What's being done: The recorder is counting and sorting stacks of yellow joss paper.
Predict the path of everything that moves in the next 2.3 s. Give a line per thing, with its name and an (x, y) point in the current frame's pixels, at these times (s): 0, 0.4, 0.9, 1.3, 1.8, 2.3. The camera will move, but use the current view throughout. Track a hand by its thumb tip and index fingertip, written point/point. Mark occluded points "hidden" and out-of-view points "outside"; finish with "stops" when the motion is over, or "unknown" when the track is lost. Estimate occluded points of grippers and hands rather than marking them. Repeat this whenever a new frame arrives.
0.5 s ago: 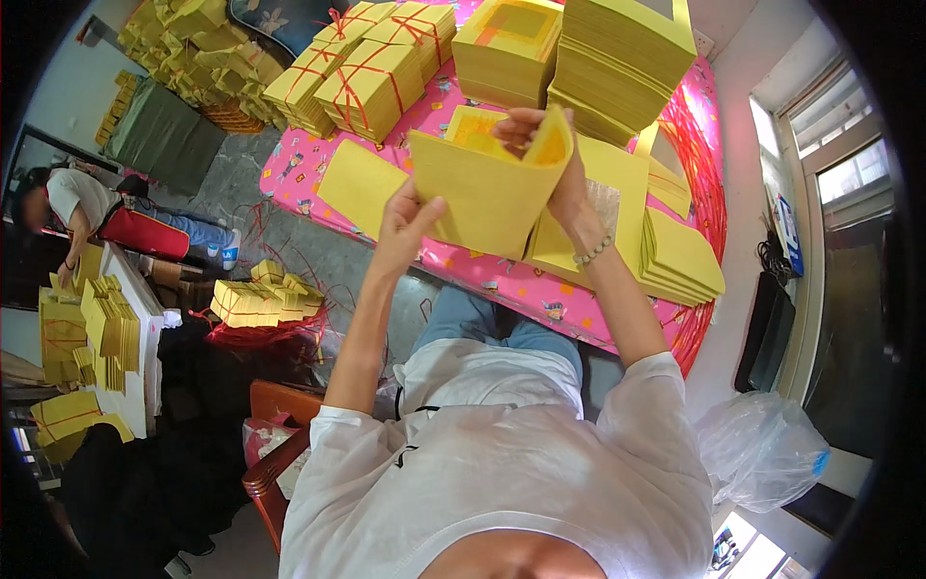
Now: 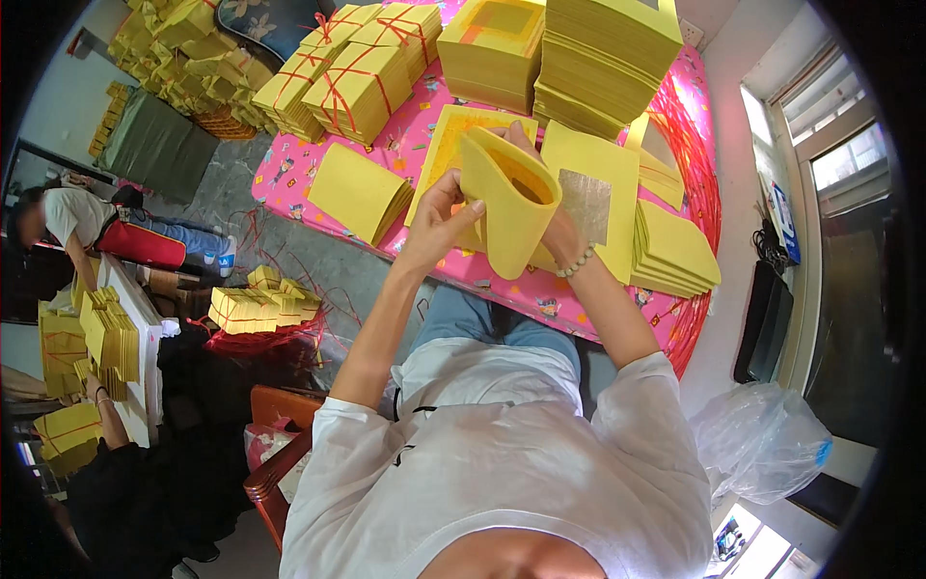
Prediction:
folded bunch of yellow joss paper: (509, 200) (487, 163) (487, 161) (500, 174) (503, 181) (510, 180)
left hand: (485, 203)/(486, 185) (464, 177)/(450, 156) (466, 173)/(463, 146) (482, 167)/(482, 147) (489, 170)/(490, 157) (495, 186)/(488, 154)
right hand: (527, 125)/(477, 139) (507, 180)/(509, 141) (496, 180)/(505, 144) (512, 164)/(512, 149) (519, 167)/(513, 161) (518, 187)/(526, 155)

